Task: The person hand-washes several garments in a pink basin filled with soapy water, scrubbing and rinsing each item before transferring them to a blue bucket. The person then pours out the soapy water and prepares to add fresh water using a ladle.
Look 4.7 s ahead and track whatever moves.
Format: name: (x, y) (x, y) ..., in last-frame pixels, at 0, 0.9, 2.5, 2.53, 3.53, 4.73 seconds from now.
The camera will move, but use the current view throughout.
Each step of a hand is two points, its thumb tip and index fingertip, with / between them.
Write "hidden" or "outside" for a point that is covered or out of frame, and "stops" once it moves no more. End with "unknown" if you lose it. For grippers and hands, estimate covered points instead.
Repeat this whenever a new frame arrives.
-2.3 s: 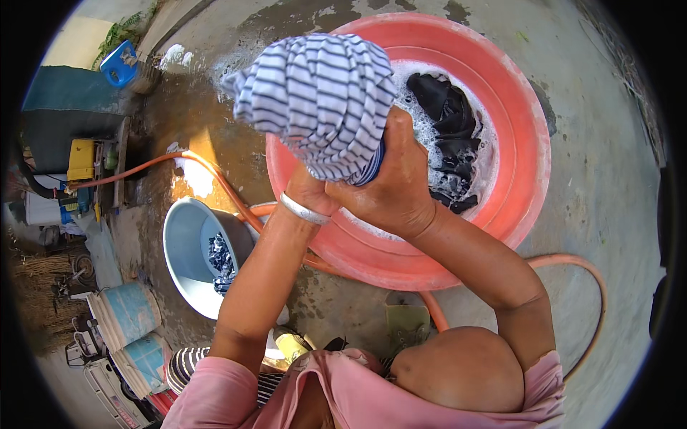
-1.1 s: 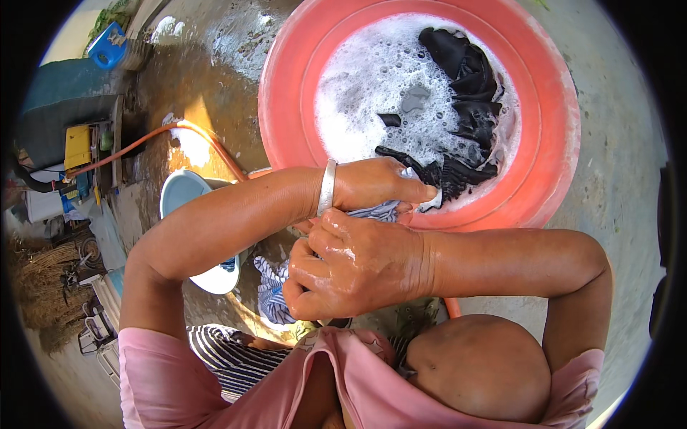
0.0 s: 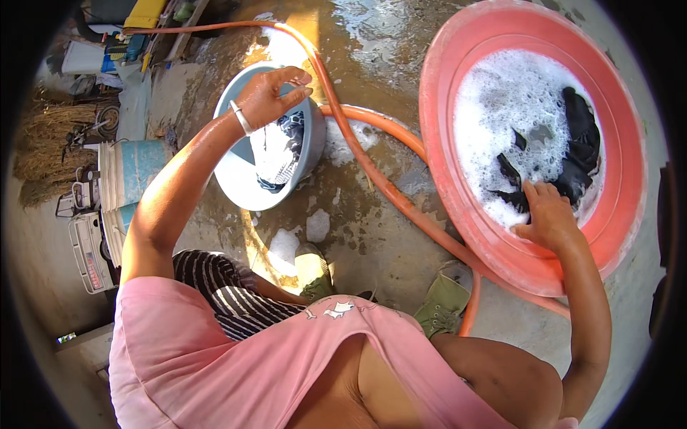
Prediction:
black garment: (574, 156) (543, 126) (580, 145) (582, 140) hidden (514, 167)
left hand: (312, 94)/(308, 83) (513, 99)/(514, 90) (561, 96)/(559, 95) (574, 78)/(574, 79) unknown
right hand: (524, 228)/(530, 185) (597, 141)/(596, 114) unknown

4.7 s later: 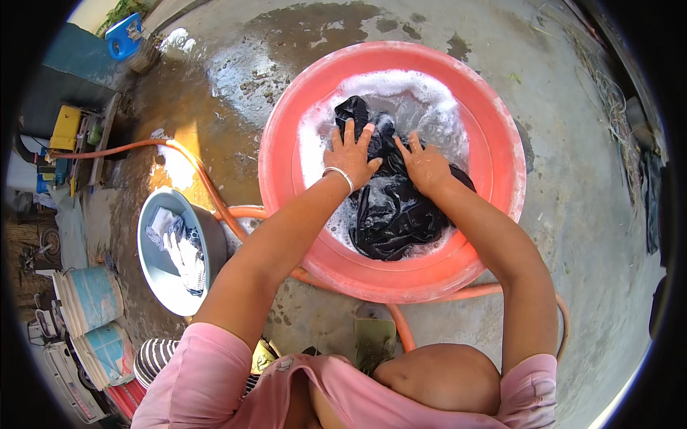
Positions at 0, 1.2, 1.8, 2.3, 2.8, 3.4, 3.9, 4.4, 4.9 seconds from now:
black garment: (392, 193) (402, 146) (385, 197) (379, 179) (386, 194) (364, 125) (396, 148) (399, 193) (359, 129)
left hand: (375, 163)/(367, 126) (376, 106)/(363, 96) (367, 119)/(385, 129) (347, 101)/(366, 100) (365, 149)/(354, 129) (353, 96)/(378, 100) (383, 99)/(373, 88) (391, 146)/(384, 139) (358, 100)/(378, 102)
right hand: (416, 165)/(401, 141) (416, 112)/(429, 104) (371, 139)/(374, 116) (354, 127)/(369, 114) (403, 161)/(395, 134) (338, 186)/(328, 140) (415, 114)/(420, 96) (415, 149)/(405, 136) (339, 166)/(339, 133)

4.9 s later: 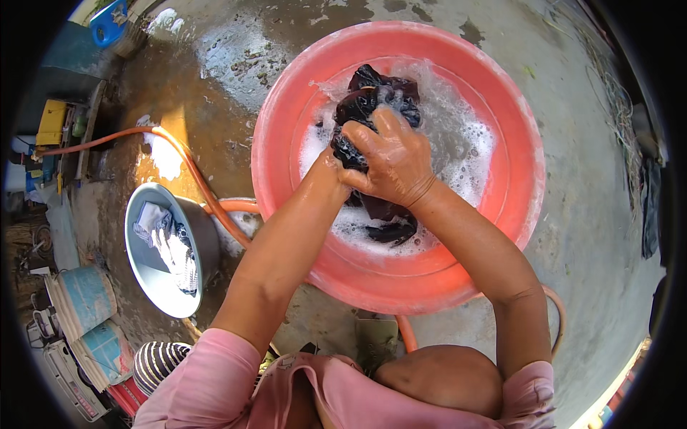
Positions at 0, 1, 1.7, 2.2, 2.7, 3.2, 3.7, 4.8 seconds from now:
black garment: (370, 123) (405, 183) (401, 153) (402, 198) (365, 111) (407, 145) (390, 171) (383, 114)
left hand: (369, 89)/(391, 92) (387, 105)/(383, 114) (385, 92)/(388, 83) (387, 156)/(379, 117) (357, 85)/(383, 82) (397, 107)/(379, 76) (372, 93)/(386, 100) (351, 42)/(348, 42)
right hand: (347, 166)/(350, 129) (416, 127)/(412, 113) (406, 90)/(414, 85) (417, 149)/(402, 126) (339, 152)/(336, 124) (426, 113)/(436, 81) (400, 118)/(393, 102) (449, 120)/(435, 153)

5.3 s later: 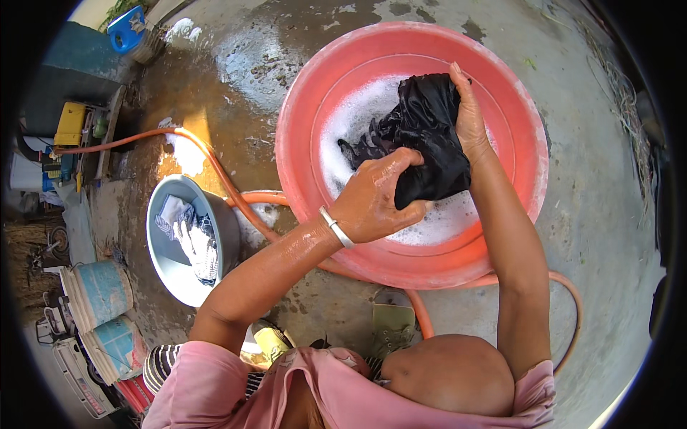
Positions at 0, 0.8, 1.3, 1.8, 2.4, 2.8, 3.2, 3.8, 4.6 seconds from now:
black garment: (427, 137) (422, 116) (394, 118) (389, 112) (422, 131) (424, 173) (388, 113) (408, 156) (416, 145)
left hand: (426, 200)/(418, 164) (320, 17)/(378, 20) (413, 134)/(400, 135) (396, 74)/(419, 91) (409, 88)/(406, 99) (428, 133)/(406, 143) (385, 93)/(396, 92) (396, 145)/(387, 145) (403, 96)/(414, 102)
right hand: (459, 67)/(422, 81) (452, 154)/(430, 139) (446, 150)/(437, 118) (363, 162)/(371, 116) (434, 104)/(447, 93) (445, 137)/(446, 123) (377, 139)/(386, 109) (427, 157)/(424, 131) (417, 89)/(428, 91)

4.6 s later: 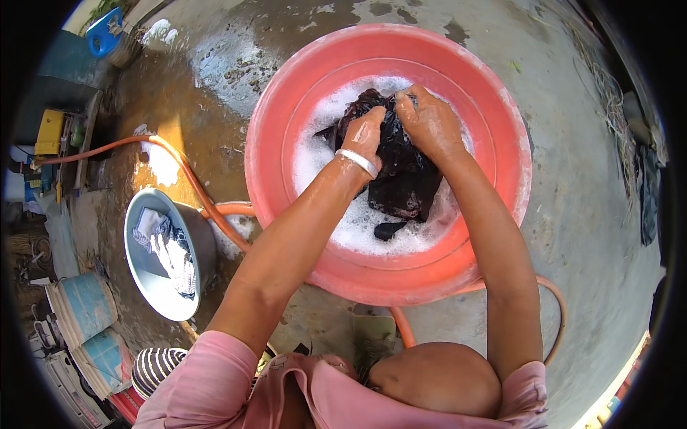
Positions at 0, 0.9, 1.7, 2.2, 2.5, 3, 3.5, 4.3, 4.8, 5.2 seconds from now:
black garment: (395, 156) (370, 126) (413, 194) (387, 166) (359, 142) (408, 155) (380, 145) (405, 161) (360, 131) (393, 176)
left hand: (382, 103)/(393, 109) (364, 97)/(381, 104) (430, 188)/(418, 180) (342, 98)/(377, 109) (350, 92)/(381, 98) (374, 125)/(364, 100) (362, 100)/(391, 110) (370, 115)/(357, 102) (348, 93)/(380, 105) (360, 96)/(376, 95)
right hand: (397, 96)/(409, 98) (338, 174)/(345, 135) (386, 154)/(397, 131) (380, 128)/(375, 92) (336, 171)/(348, 130) (419, 137)/(414, 108) (335, 187)/(334, 146) (419, 124)/(424, 112) (329, 171)/(333, 134) (371, 103)/(387, 99)

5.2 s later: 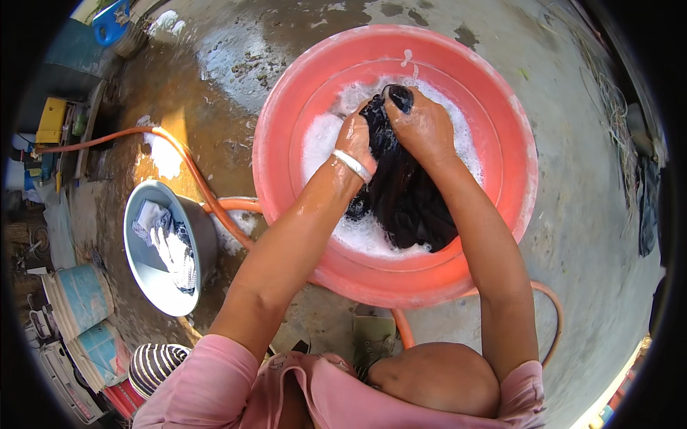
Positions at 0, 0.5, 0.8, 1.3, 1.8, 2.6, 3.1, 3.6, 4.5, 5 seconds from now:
black garment: (399, 177) (405, 194) (381, 188) (413, 174) (415, 202) (415, 173) (419, 190) (397, 186) (391, 145) (402, 157)
left hand: (370, 96)/(385, 96) (382, 145)/(364, 119) (347, 99)/(371, 111) (378, 94)/(389, 99) (383, 145)/(373, 124) (389, 98)/(394, 103) (384, 133)/(386, 136) (374, 106)/(391, 106) (364, 96)/(390, 107) (355, 72)/(373, 73)
right hand: (381, 103)/(396, 101) (403, 158)/(401, 132) (351, 145)/(360, 112) (401, 98)/(412, 98) (408, 151)/(404, 129) (414, 97)/(425, 104) (418, 140)/(415, 121) (375, 114)/(387, 110) (345, 156)/(346, 133) (425, 82)/(411, 93)

